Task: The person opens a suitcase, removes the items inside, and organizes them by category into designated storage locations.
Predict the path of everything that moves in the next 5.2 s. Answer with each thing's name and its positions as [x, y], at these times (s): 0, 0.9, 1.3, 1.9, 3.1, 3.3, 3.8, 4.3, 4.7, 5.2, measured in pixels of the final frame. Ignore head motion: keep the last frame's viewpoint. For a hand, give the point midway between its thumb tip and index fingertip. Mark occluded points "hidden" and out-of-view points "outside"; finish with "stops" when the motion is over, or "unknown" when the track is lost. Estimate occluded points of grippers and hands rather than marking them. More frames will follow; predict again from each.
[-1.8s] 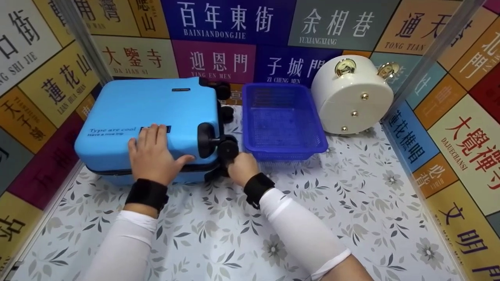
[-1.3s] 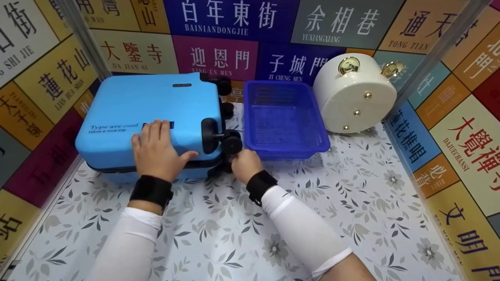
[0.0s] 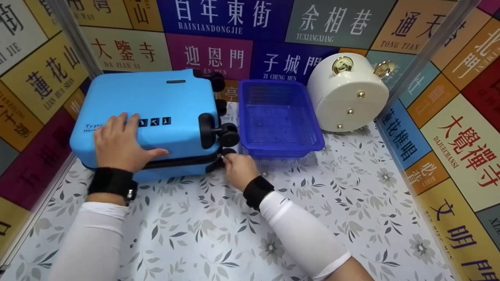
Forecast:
left hand: [160, 128] [141, 138] [141, 136] [121, 128] [227, 123] [228, 120] [225, 124] [207, 139] [186, 149] [206, 144]
right hand: [230, 157] [223, 159] [215, 162] [215, 162] [270, 135] [282, 135] [286, 140] [286, 143] [287, 144] [290, 143]

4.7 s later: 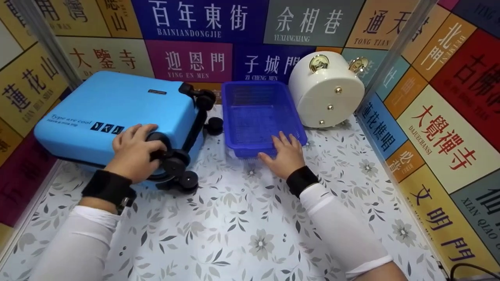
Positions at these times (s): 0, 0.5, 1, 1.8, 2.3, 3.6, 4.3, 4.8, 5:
light blue suitcase: [123, 123] [123, 122] [131, 121] [123, 120] [122, 121] [144, 125] [159, 125] stops
left hand: [170, 152] [190, 147] [160, 166] [198, 115] [208, 110] [210, 135] [210, 158] [206, 152] [205, 149]

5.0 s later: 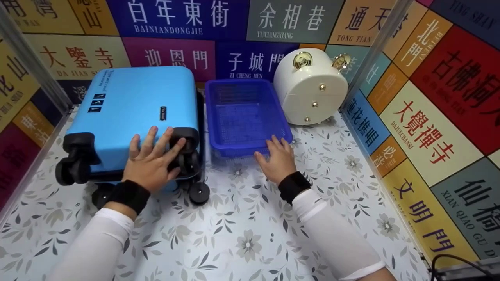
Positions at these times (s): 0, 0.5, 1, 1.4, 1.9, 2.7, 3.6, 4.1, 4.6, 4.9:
light blue suitcase: [137, 126] [137, 124] [131, 118] [127, 113] [123, 112] [113, 112] [96, 113] [94, 113] [104, 113] [110, 113]
left hand: [187, 151] [181, 145] [170, 130] [150, 117] [111, 106] [63, 126] [36, 151] [36, 157] unknown
right hand: [267, 143] [267, 143] [269, 143] [270, 144] [271, 144] [271, 144] [273, 146] [277, 147] [281, 149] [284, 150]

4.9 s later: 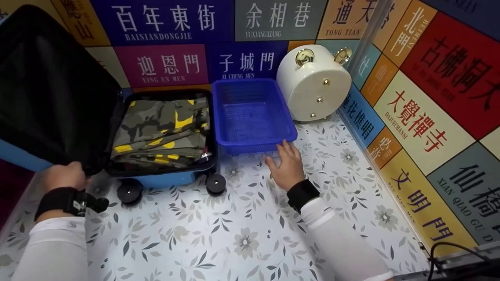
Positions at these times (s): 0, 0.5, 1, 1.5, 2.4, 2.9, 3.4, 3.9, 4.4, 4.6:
light blue suitcase: [105, 121] [116, 127] [118, 134] stops
folded camouflage garment: [162, 131] [162, 131] [162, 131] [162, 131] [162, 131] [153, 123] stops
left hand: [78, 165] [87, 163] [89, 164] [89, 168] [128, 136] [140, 138] [146, 140] [146, 136] [140, 129] [142, 130]
right hand: [277, 147] [278, 147] [278, 148] [277, 150] [265, 143] [252, 140] [230, 131] [219, 122] [214, 123] [215, 123]

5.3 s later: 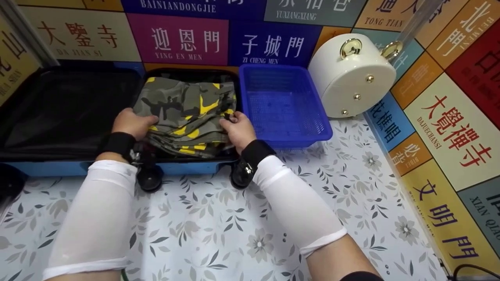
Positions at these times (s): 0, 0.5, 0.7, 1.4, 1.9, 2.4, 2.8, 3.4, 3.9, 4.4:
folded camouflage garment: [186, 115] [184, 115] [185, 115] [192, 95] [229, 81] [266, 85] [276, 92] [279, 98] [280, 99] [284, 104]
left hand: [149, 108] [149, 111] [156, 110] [163, 94] [201, 83] [245, 92] [259, 103] [266, 109] [264, 113] [264, 114]
right hand: [234, 111] [226, 112] [227, 110] [234, 96] [272, 81] [305, 89] [316, 98] [315, 99] [318, 100] [318, 103]

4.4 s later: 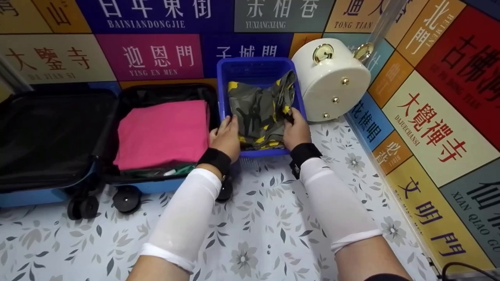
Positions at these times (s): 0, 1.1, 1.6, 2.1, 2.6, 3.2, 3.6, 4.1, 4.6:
left hand: [241, 124] [171, 125] [144, 147] [145, 145] [143, 143] [146, 138] [148, 136] [151, 131] [148, 120]
right hand: [294, 109] [290, 129] [249, 116] [202, 132] [201, 137] [200, 135] [202, 135] [205, 133] [205, 128]

